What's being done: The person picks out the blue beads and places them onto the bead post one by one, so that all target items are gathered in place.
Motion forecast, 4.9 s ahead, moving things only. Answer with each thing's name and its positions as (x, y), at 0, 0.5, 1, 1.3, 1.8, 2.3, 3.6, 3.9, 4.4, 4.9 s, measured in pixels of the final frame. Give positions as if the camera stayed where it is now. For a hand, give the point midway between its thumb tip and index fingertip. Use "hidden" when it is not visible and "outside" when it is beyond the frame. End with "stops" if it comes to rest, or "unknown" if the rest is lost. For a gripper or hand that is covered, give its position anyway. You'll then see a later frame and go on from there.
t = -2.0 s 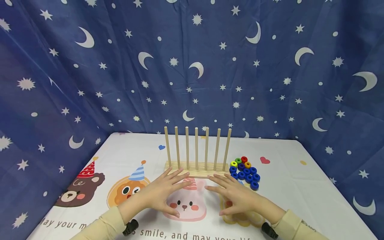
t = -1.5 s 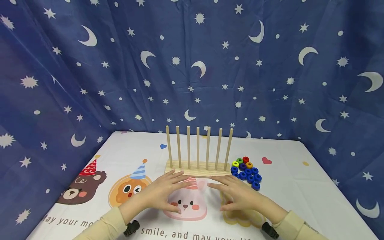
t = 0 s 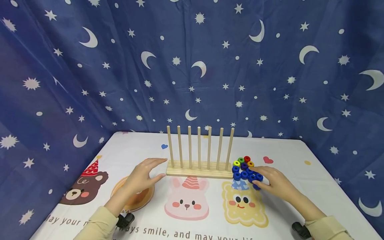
blue ring bead: (257, 187) (257, 187) (257, 187) (257, 187) (257, 187) (257, 185) (254, 183) (253, 183) (242, 183) (232, 178)
right hand: (251, 176) (258, 178) (259, 182) (260, 184) (258, 188) (256, 187) (253, 186) (251, 187) (240, 185) (230, 180)

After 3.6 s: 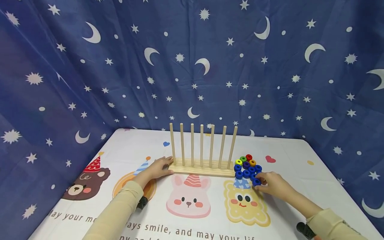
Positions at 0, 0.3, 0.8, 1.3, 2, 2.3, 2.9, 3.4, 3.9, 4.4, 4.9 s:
blue ring bead: (257, 182) (255, 182) (244, 182) (234, 177) (226, 169) (222, 167) (211, 161) (207, 154) (200, 146) (194, 139) (189, 128)
right hand: (255, 185) (253, 186) (242, 184) (232, 178) (224, 170) (220, 167) (210, 161) (206, 154) (199, 146) (192, 140) (188, 130)

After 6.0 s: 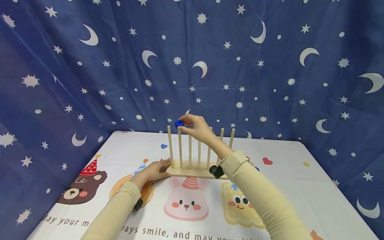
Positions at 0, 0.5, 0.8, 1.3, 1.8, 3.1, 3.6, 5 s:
blue ring bead: (179, 124) (179, 124) (179, 127) (182, 166) stops
right hand: (177, 124) (177, 125) (177, 125) (177, 126) (177, 126) (199, 128) (219, 126) (257, 152)

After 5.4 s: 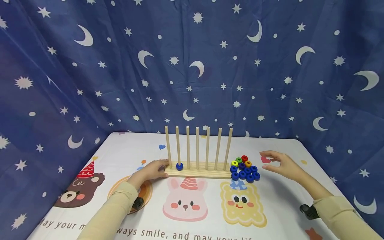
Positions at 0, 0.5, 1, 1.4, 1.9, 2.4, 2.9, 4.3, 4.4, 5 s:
blue ring bead: (256, 176) (256, 176) (256, 176) (256, 176) (257, 176) (257, 175) (257, 175) (251, 168) (250, 168) (240, 166)
right hand: (260, 161) (260, 171) (259, 178) (257, 177) (256, 178) (256, 177) (257, 177) (250, 170) (249, 169) (239, 167)

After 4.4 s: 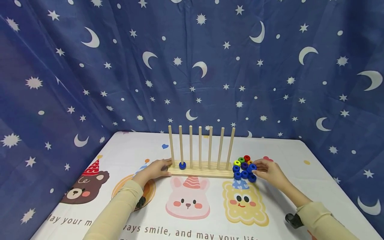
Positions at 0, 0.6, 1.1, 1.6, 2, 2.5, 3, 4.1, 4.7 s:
blue ring bead: (253, 167) (243, 166) (232, 163) (225, 159) (216, 153) (208, 147) (201, 139) (187, 124) (182, 119)
right hand: (252, 168) (242, 166) (232, 164) (225, 158) (216, 153) (208, 147) (201, 140) (187, 124) (182, 119)

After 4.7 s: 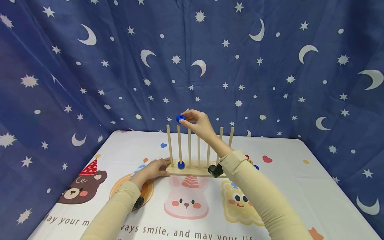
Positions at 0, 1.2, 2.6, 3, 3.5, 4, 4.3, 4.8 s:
blue ring bead: (181, 119) (178, 122) (181, 161) stops
right hand: (180, 119) (176, 122) (174, 123) (175, 124) (176, 125) (176, 125) (178, 127) (185, 133)

